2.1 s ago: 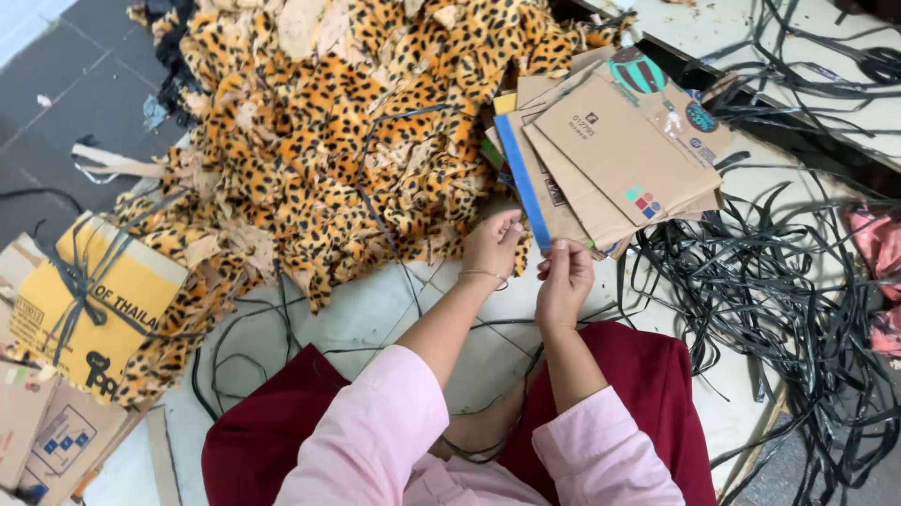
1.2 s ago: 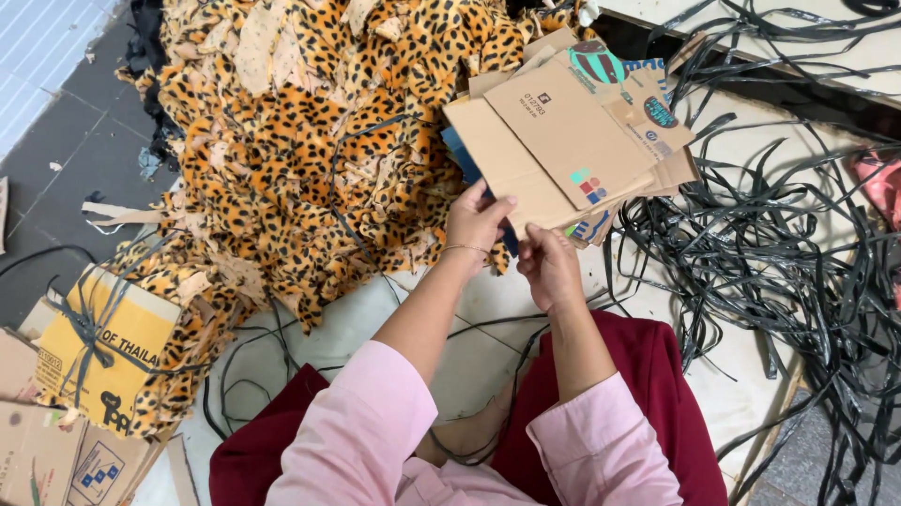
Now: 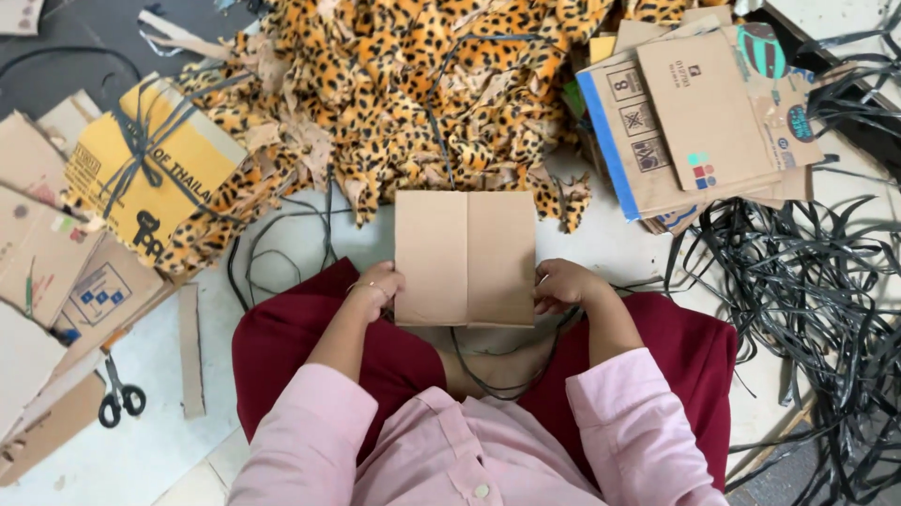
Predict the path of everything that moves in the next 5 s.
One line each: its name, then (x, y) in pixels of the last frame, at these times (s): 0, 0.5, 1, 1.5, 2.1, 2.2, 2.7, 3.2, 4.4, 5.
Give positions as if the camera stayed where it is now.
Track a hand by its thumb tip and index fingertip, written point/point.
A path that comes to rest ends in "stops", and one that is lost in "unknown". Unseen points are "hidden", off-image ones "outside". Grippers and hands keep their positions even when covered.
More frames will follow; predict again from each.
plain creased cardboard sheet: (465, 259) (451, 261) (446, 249) (455, 252) (452, 256) (451, 257) (449, 252) (433, 250) stops
leaf-shaped leopard fabric scrap: hidden hidden hidden hidden hidden hidden hidden hidden (494, 185) (425, 215)
left hand: (405, 287)/(405, 273) (397, 294)/(395, 280) (395, 273)/(381, 261) (401, 272)/(392, 250) (438, 296)/(440, 255) (440, 298)/(439, 257) (442, 299)/(437, 255) (450, 241)/(442, 224) (449, 255)/(440, 235) (381, 220)/(412, 232)
right hand: (534, 295)/(535, 286) (522, 289)/(521, 285) (519, 272)/(520, 265) (529, 276)/(533, 268) (472, 302)/(470, 253) (472, 302)/(469, 252) (471, 298)/(470, 249) (469, 215)/(474, 205) (527, 199)/(526, 192) (466, 226)/(465, 217)

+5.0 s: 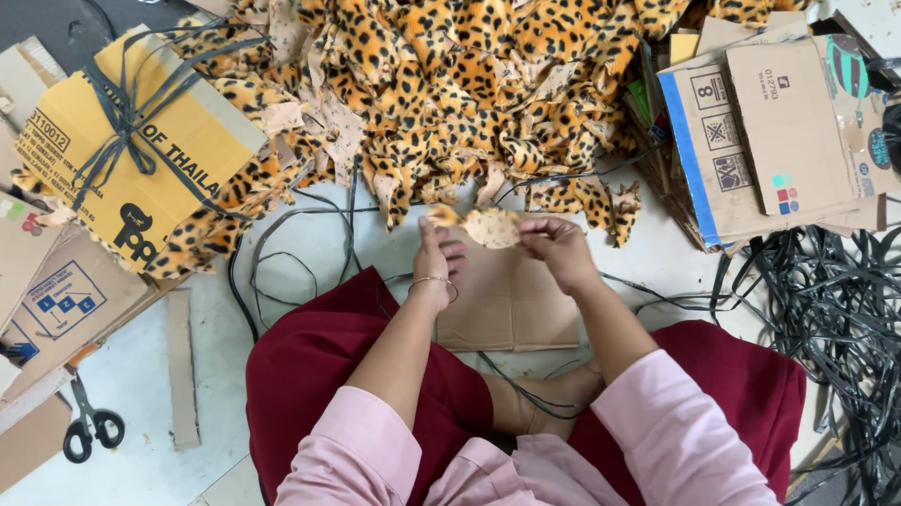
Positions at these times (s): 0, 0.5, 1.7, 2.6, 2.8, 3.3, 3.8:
small leopard fabric scrap: hidden hidden hidden (582, 190) (575, 195) (575, 226) (503, 263)
left hand: (419, 221)/(445, 230) (462, 252)/(452, 244) (470, 270)/(462, 229) (473, 271)/(479, 239) (478, 274)/(488, 246) (505, 258)/(504, 238) (490, 275)/(481, 251)
right hand: (523, 239)/(522, 228) (496, 258)/(497, 247) (483, 272)/(478, 240) (546, 210)/(565, 193) (521, 227)/(534, 215) (586, 218)/(616, 202) (523, 269)/(533, 264)

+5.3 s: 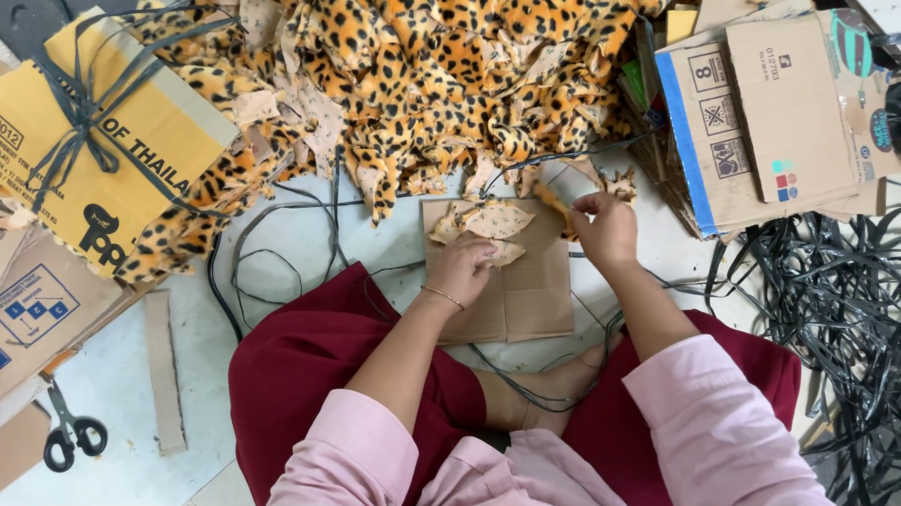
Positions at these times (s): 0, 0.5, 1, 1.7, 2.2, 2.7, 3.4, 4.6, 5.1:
pointed leopard fabric scrap: (562, 197) (566, 211) (541, 244) stops
ragged leopard fabric scrap: (621, 187) (621, 187) (621, 187) (623, 190) (577, 187) (503, 265) (499, 285) (488, 290) (488, 290)
broad leopard fabric scrap: hidden hidden hidden hidden hidden hidden hidden (461, 189) (466, 78)
left hand: (485, 270)/(496, 253) (483, 271)/(494, 254) (481, 271)/(493, 255) (483, 273)/(496, 255) (496, 248)/(496, 238) (495, 270)/(492, 235) (483, 286)/(479, 264) (478, 244)/(460, 201) (462, 239)/(446, 195)
right hand: (569, 217)/(577, 213) (576, 213)/(587, 197) (538, 248)/(546, 230) (581, 231)/(586, 218) (581, 216)/(587, 206) (525, 245)/(526, 235) (515, 281)/(517, 270) (471, 212)/(475, 179) (470, 120)/(472, 87)

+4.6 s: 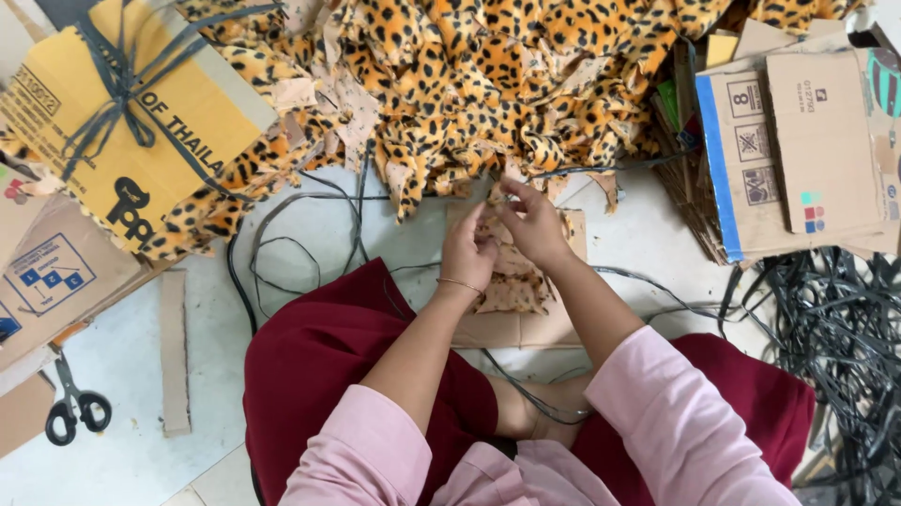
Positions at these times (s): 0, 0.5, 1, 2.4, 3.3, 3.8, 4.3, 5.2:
broad leopard fabric scrap: (489, 190) (493, 76) (500, 203) (559, 249) (543, 250) (494, 261) (499, 264) (491, 264)
long leopard fabric strip: hidden hidden hidden (502, 232) (468, 211) (468, 207) (487, 213) (460, 208)
left hand: (500, 246)/(485, 202) (486, 239)/(474, 195) (523, 237)/(480, 179) (497, 245)/(478, 221) (465, 220)/(474, 195) (463, 216)/(470, 191) (483, 234)/(495, 207) (453, 214)/(461, 187)
right hand: (497, 213)/(503, 181) (508, 122)/(512, 90) (496, 205)/(505, 186) (557, 262)/(576, 265) (535, 268)/(533, 234) (487, 264)/(497, 235) (547, 250)/(554, 242) (496, 241)/(502, 229)

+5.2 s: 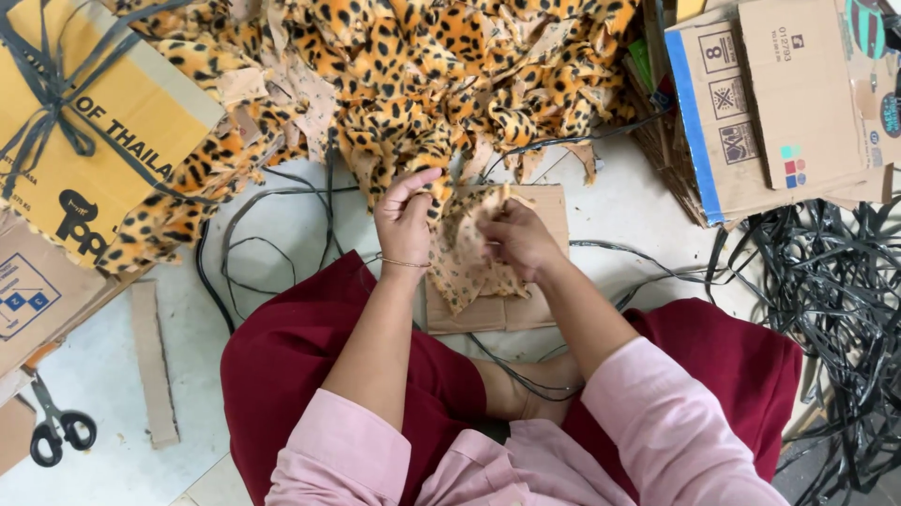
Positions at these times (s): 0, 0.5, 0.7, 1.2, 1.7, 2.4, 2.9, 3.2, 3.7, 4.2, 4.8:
long leopard fabric strip: (438, 194) (441, 199) (441, 199) (445, 200) (554, 267) (598, 173) (552, 234) (559, 241) (558, 240) (558, 249) (571, 219)
curved leopard fabric scrap: hidden (480, 196) (480, 195) (484, 199) (453, 201) stops
left hand: (430, 200)/(437, 171) (438, 202)/(443, 174) (436, 204)/(441, 175) (441, 209)/(448, 180) (533, 293)/(555, 274) (518, 258)/(521, 237) (511, 275)/(514, 234) (498, 272)/(508, 243) stops
right hand: (481, 224)/(487, 211) (458, 200)/(467, 197) (464, 210)/(481, 202) (460, 224)/(462, 218) (561, 214)/(552, 205) (578, 235)/(576, 214) (545, 266)/(551, 221) (554, 267)/(552, 215) (555, 266)/(550, 205) (557, 248)/(563, 219) (587, 219)/(581, 228)

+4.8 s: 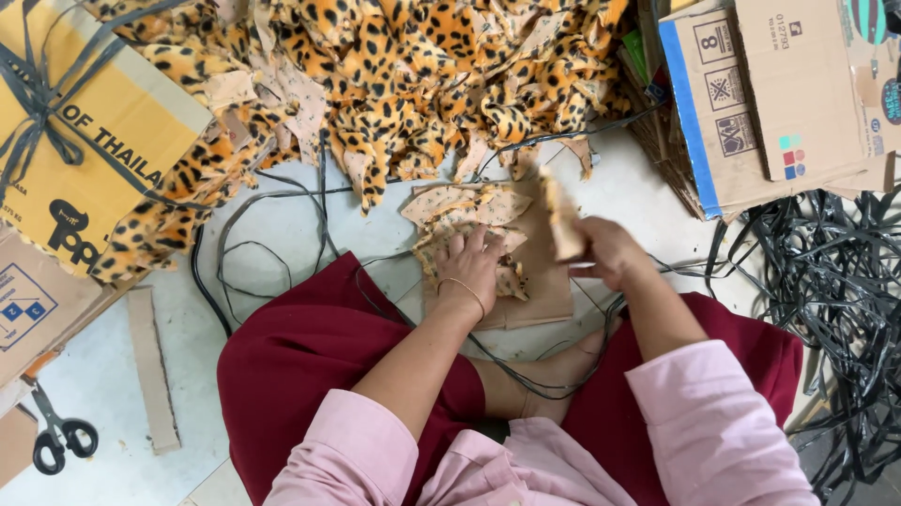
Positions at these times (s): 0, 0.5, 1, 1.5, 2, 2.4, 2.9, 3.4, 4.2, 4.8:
folded leopard fabric scrap: hidden hidden hidden hidden (517, 133) (515, 213) (511, 227) (500, 230) (509, 244) (522, 241)
left hand: (489, 275)/(498, 242) (495, 276)/(500, 242) (502, 274)/(499, 241) (491, 278)/(503, 243) (507, 254)/(507, 226) (472, 201)/(500, 195) (485, 211)/(502, 196) (453, 192)/(500, 185) (503, 250)/(509, 196) (507, 266)/(524, 235)
right hand: (577, 217)/(573, 225) (563, 251)/(553, 223) (550, 262)/(551, 206) (551, 257)/(539, 207) (502, 182)/(505, 128) (533, 200)/(541, 184) (508, 258)/(520, 205) (498, 254)/(522, 209) (558, 299)/(553, 286) (535, 223)/(537, 222)

